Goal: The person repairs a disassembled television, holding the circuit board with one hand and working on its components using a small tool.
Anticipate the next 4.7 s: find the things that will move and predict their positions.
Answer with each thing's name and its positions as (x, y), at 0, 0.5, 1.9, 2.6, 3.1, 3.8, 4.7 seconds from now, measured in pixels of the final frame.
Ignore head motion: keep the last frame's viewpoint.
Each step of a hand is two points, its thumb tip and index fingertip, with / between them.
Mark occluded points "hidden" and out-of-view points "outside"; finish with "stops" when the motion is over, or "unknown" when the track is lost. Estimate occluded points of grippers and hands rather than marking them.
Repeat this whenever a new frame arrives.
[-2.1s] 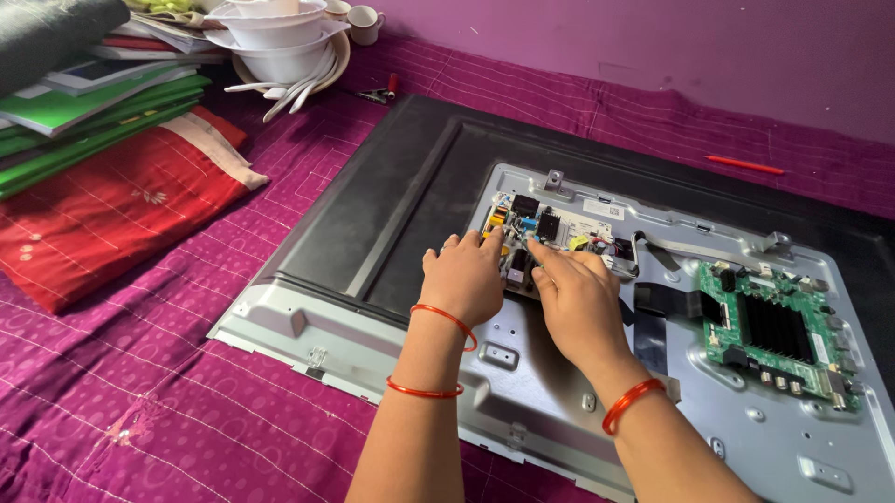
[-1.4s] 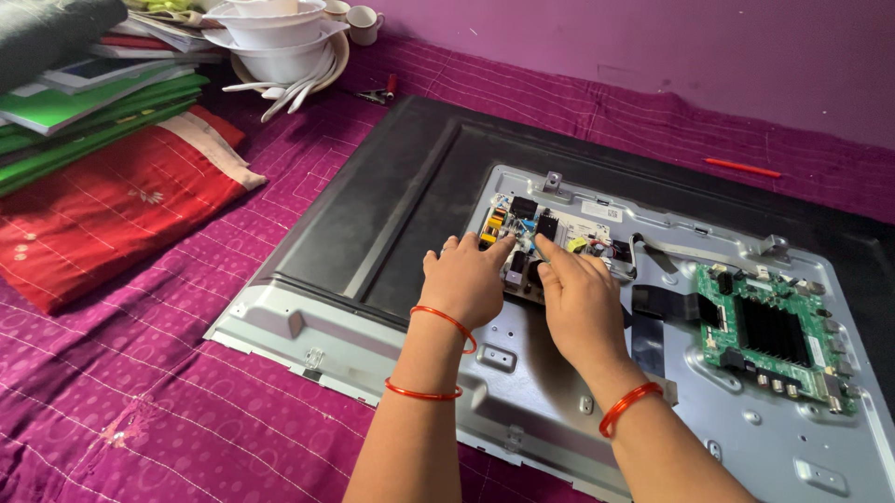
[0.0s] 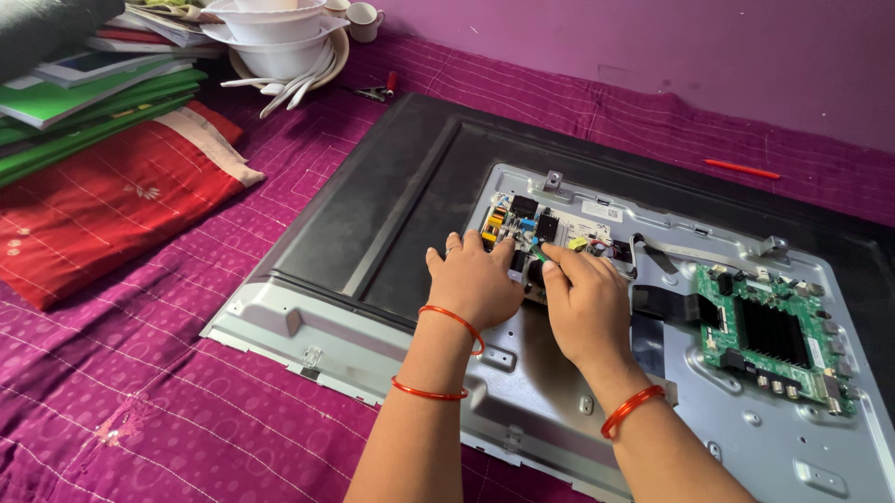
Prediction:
right hand: (549, 265)/(546, 249) (547, 265)/(543, 252) (547, 262)/(544, 253) (538, 271)/(539, 253) (536, 276)/(537, 255) (531, 278)/(534, 254) (529, 281)/(534, 254)

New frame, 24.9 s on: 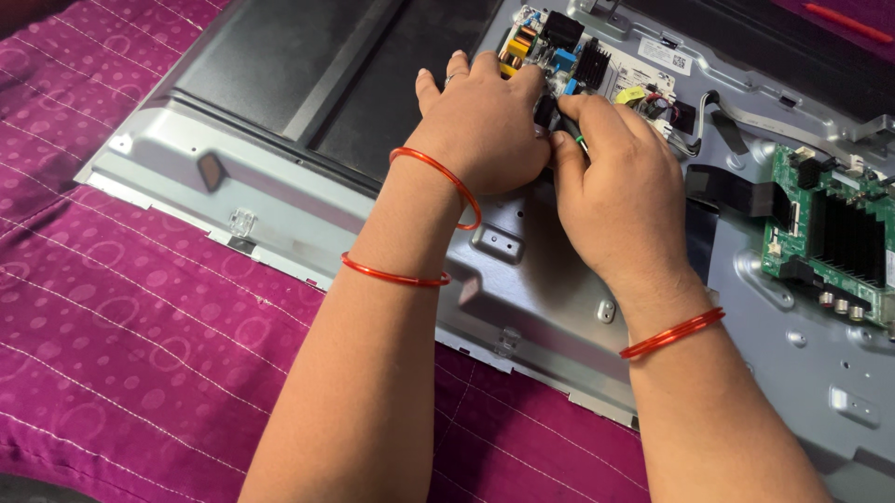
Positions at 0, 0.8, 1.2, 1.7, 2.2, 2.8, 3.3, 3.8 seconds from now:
left hand: (539, 143)/(530, 79) (538, 141)/(527, 77) (538, 141)/(526, 80) (537, 141)/(526, 76) (536, 142)/(525, 77) (539, 141)/(524, 80) (534, 142)/(532, 66) (531, 149)/(533, 98)

